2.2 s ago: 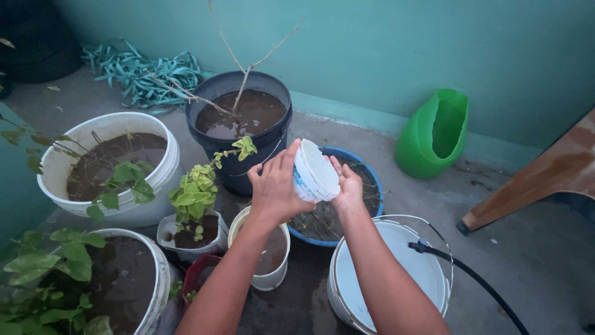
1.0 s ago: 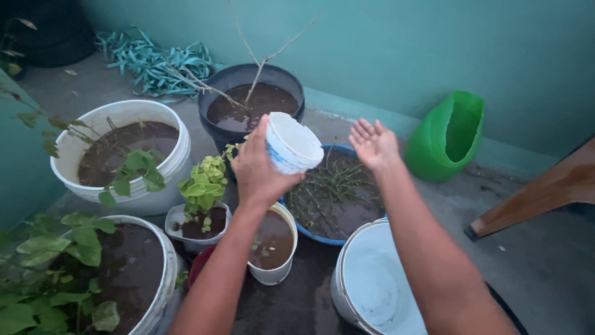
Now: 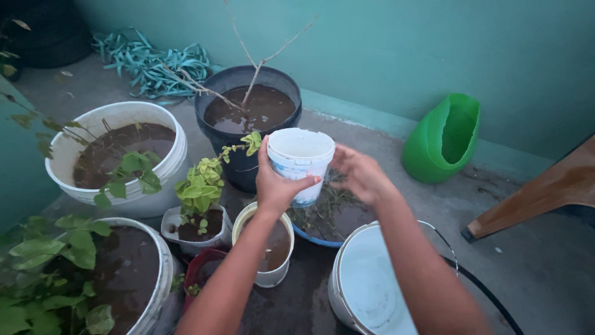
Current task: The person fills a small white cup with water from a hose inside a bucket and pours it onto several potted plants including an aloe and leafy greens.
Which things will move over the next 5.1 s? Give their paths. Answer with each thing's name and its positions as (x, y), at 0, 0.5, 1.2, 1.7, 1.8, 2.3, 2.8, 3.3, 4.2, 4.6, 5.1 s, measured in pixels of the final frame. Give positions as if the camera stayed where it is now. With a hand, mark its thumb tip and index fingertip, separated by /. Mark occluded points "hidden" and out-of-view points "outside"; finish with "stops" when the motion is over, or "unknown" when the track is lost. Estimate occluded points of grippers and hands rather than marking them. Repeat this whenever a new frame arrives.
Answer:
small white plastic cup with blue label: (299, 166) (365, 166) (417, 173) stops
left hand: (317, 179)/(265, 136) (373, 194)/(326, 150) (309, 234)/(305, 210) (311, 234)/(316, 211) (311, 234)/(318, 209) (313, 240)/(320, 212) (313, 240)/(319, 218) stops
right hand: (341, 168)/(328, 146) (361, 192)/(377, 148) (408, 194)/(437, 157) (409, 198)/(437, 160) (409, 199)/(435, 161) (410, 201)/(437, 161) (408, 201)/(435, 161) (407, 199)/(434, 160) (410, 201)/(437, 160) stops

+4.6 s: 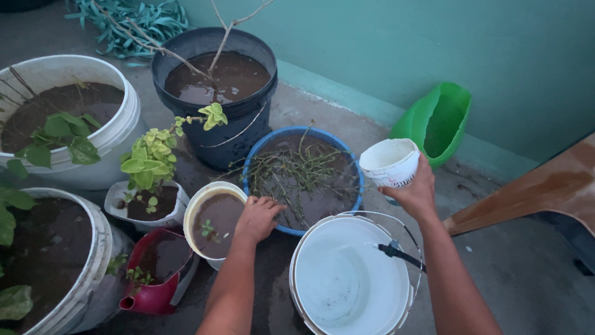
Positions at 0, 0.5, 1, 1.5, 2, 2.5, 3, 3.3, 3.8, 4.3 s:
small white plastic cup with blue label: (391, 165) (392, 165) (393, 166) (393, 165) (386, 164) (363, 163) (332, 149) (313, 131) (300, 124) (308, 125)
left hand: (276, 225)/(285, 206) (276, 224)/(284, 206) (273, 221)/(283, 210) (269, 219)/(283, 211) (268, 221)/(275, 218) (268, 221)/(273, 218) (269, 220)/(270, 220) (269, 220)/(273, 221) (272, 220)/(279, 222) (269, 221)/(278, 222)
right hand: (380, 190)/(417, 150) (381, 191)/(417, 150) (382, 191)/(420, 150) (382, 190)/(417, 149) (377, 190)/(409, 148) (359, 191)/(389, 145) (328, 176)/(359, 132) (309, 157)/(338, 114) (296, 149)/(325, 104) (304, 149)/(332, 106)

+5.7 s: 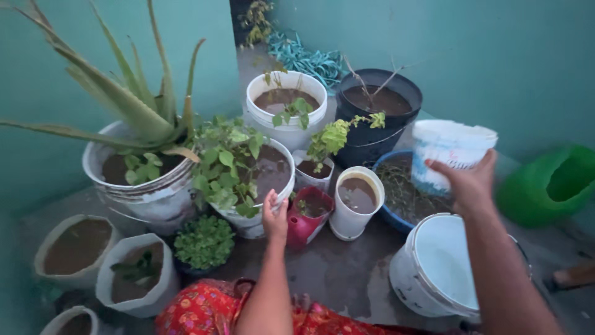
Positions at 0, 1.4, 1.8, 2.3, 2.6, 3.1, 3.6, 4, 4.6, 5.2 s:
small white plastic cup with blue label: (448, 156) (164, 141) (86, 126) (77, 129) (97, 122) (116, 120) stops
left hand: (284, 200)/(272, 190) (200, 170)/(128, 132) (122, 155)/(29, 118) (105, 161)/(25, 117) (117, 154)/(53, 109) (131, 149)/(82, 108) (132, 148)/(82, 108) stops
right hand: (430, 163)/(471, 143) (188, 175)/(197, 129) (258, 155)/(253, 146) (233, 159)/(229, 157) (215, 149)/(210, 144) (260, 163)/(261, 153) (258, 166)/(261, 157) (255, 168)/(257, 160) stops

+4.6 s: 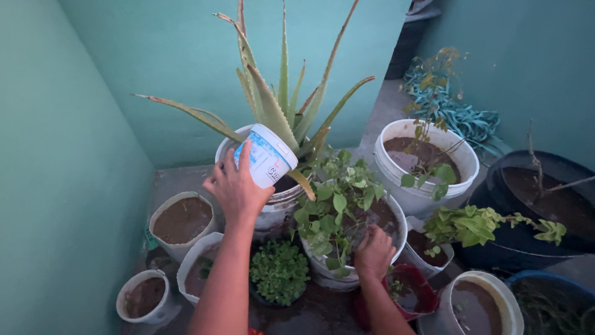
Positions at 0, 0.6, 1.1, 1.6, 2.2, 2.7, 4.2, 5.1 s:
right hand: (366, 233)/(372, 227) (365, 233)/(370, 228) (365, 234)/(372, 224) (359, 237)/(361, 213) (358, 235)/(362, 213) (358, 234)/(363, 213) (358, 234)/(366, 216) (357, 234)/(367, 217)

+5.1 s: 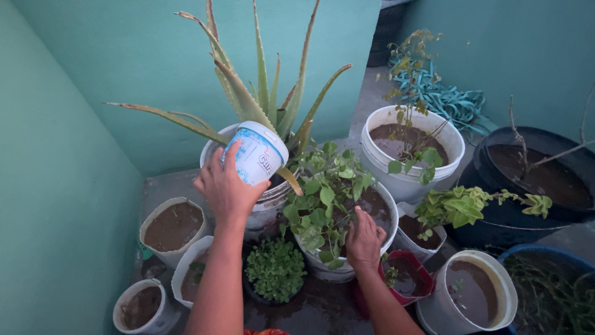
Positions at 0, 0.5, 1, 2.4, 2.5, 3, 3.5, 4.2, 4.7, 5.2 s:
small white plastic cup with blue label: (256, 154) (257, 154) (254, 155) outside outside outside outside outside outside outside
left hand: (267, 185)/(235, 141) (265, 187)/(240, 144) (263, 188)/(239, 144) outside outside outside outside outside outside outside
right hand: (350, 225)/(359, 207) (351, 225)/(358, 208) (351, 226)/(359, 209) outside outside outside outside outside outside outside

